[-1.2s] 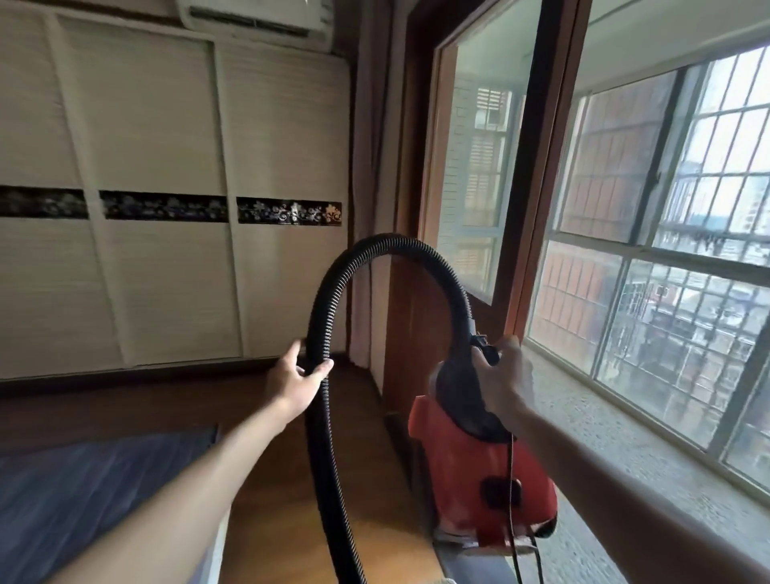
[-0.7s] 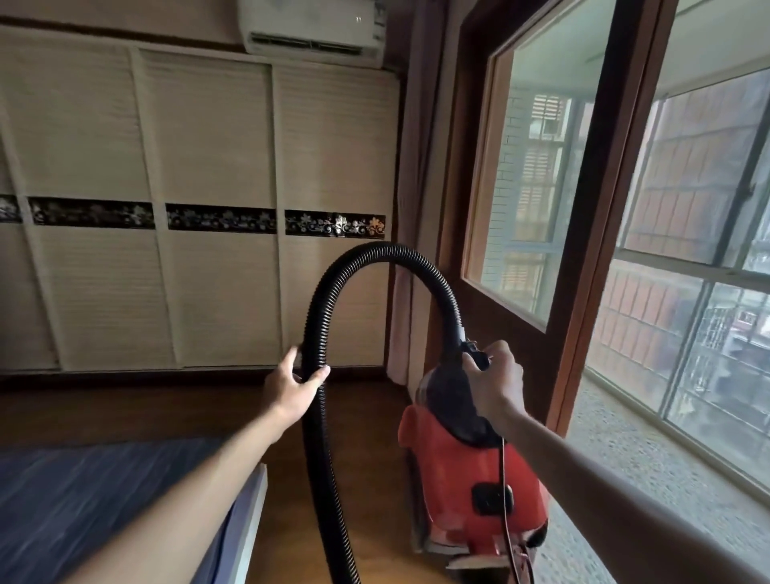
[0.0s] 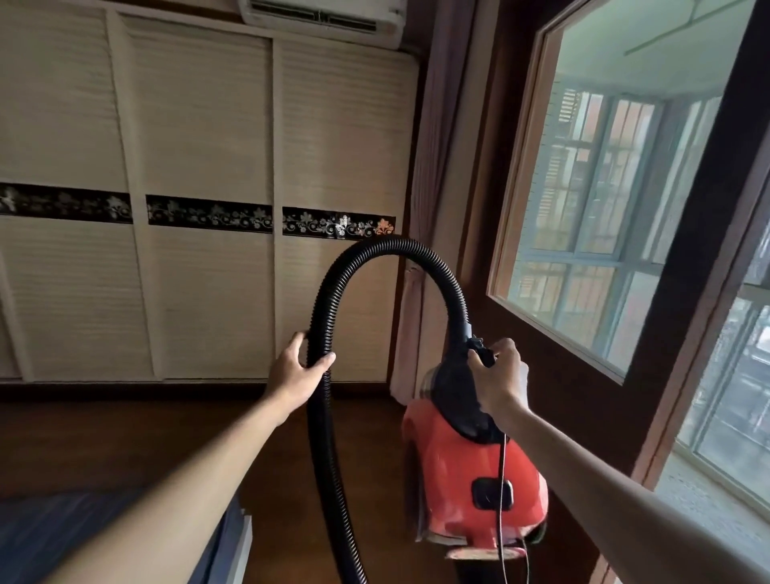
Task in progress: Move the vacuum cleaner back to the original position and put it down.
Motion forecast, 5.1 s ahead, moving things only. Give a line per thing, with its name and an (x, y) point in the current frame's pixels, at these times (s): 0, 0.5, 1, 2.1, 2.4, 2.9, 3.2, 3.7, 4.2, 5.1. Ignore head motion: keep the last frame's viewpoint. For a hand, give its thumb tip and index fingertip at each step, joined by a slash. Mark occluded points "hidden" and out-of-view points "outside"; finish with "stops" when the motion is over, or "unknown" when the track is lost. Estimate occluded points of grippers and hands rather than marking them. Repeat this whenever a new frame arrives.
red vacuum cleaner with black hose: (473, 458) (422, 378) (408, 334) (383, 302) (378, 297) (380, 291) (381, 291) (376, 286) (380, 304) (376, 340)
left hand: (335, 354)/(304, 330) (320, 314)/(302, 301) (322, 287)/(308, 278) (333, 270)/(328, 266) (334, 267)/(328, 263) (345, 263)/(342, 259) (355, 263)/(352, 258) (367, 264)/(370, 261) (384, 283)/(390, 281) (387, 327)/(393, 327)
right hand: (470, 350)/(485, 356) (421, 312)/(433, 317) (403, 286)/(412, 288) (387, 274)/(392, 276) (382, 272)/(387, 273) (387, 269)/(390, 271) (392, 270)/(394, 271) (394, 270)/(395, 272) (401, 294)/(401, 296) (393, 340)/(393, 342)

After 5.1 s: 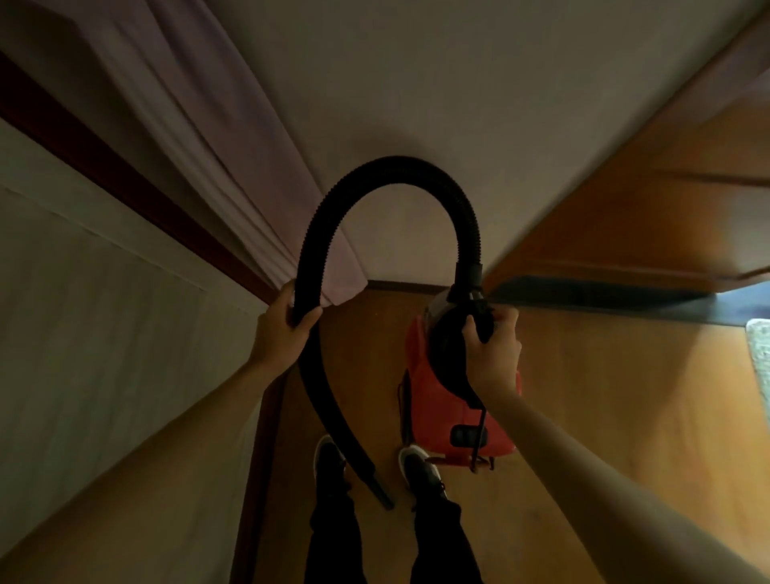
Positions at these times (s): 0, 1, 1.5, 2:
red vacuum cleaner with black hose: (460, 388) (394, 364) (404, 363) (403, 367)
left hand: (322, 307)/(310, 277) (330, 340)/(324, 326) (337, 340)/(330, 326) (340, 341)/(333, 332)
right hand: (473, 317)/(487, 320) (404, 329)/(411, 331) (413, 331)/(420, 331) (410, 336)/(420, 337)

